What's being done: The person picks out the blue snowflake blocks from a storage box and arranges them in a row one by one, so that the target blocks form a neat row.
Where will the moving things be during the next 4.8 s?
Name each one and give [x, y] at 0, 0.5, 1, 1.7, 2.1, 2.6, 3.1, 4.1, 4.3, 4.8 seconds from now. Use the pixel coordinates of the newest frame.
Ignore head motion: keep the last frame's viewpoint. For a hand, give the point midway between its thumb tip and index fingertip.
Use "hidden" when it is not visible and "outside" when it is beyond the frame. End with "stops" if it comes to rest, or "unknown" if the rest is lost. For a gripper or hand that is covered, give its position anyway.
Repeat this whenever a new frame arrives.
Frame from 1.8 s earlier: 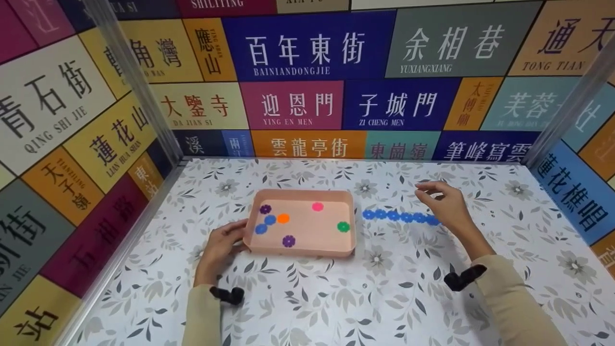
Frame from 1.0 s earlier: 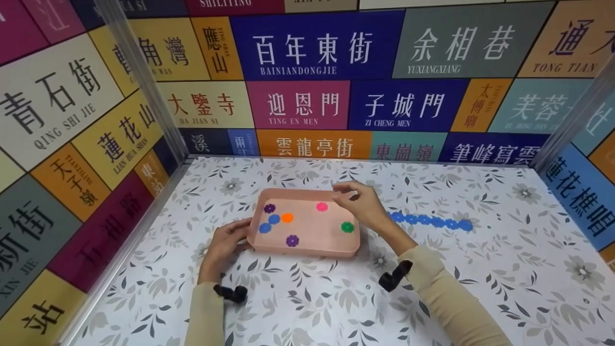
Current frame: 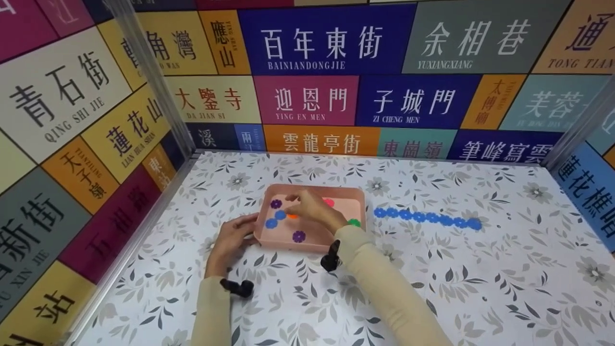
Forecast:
blue snowflake block: [281, 215] [281, 215] [280, 216] [281, 216] [282, 217] [282, 218] [283, 218] [313, 200] [327, 195] [366, 188]
right hand: [291, 201] [288, 209] [288, 212] [289, 212] [291, 212] [287, 215] [288, 215] [317, 197] [331, 192] [369, 185]

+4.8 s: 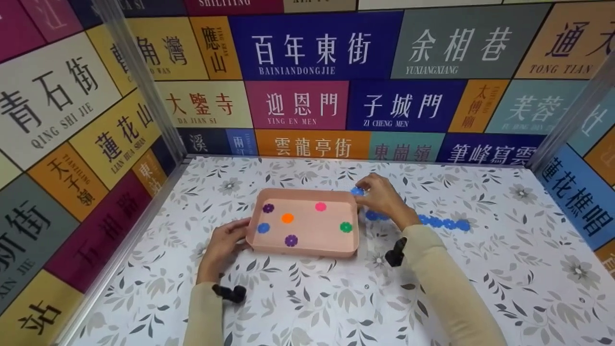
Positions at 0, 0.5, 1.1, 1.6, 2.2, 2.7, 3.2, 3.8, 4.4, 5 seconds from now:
blue snowflake block: [357, 191] [388, 196] [424, 201] [457, 210] [478, 223] stops
right hand: [360, 188] [392, 191] [427, 197] [458, 207] [480, 219] [479, 220] [456, 194] [391, 183] [326, 199] [285, 217]

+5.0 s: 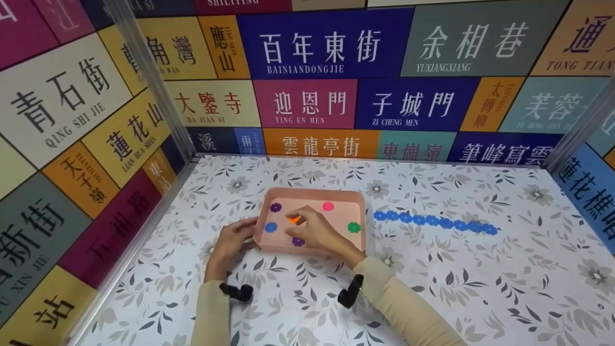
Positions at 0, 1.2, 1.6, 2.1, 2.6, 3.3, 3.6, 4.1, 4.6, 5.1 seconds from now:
blue snowflake block: [271, 227] [271, 227] [271, 227] [270, 227] [270, 228] [271, 228] [271, 227] [271, 228] [274, 226] [289, 215]
right hand: [292, 217] [277, 220] [278, 221] [277, 223] [278, 225] [280, 227] [279, 225] [279, 228] [281, 224] [294, 213]

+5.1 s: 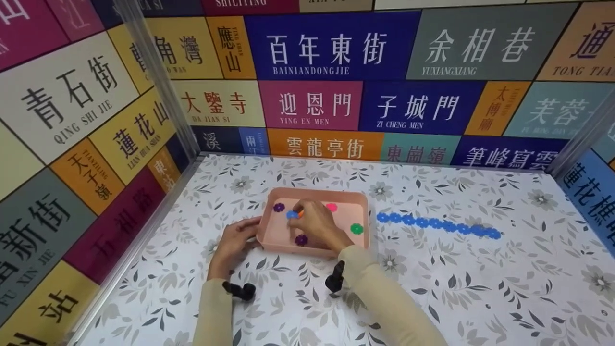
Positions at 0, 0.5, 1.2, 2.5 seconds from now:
blue snowflake block: [292, 215] [333, 198] [399, 193] [511, 221]
right hand: [297, 213] [339, 195] [403, 189] [514, 219]

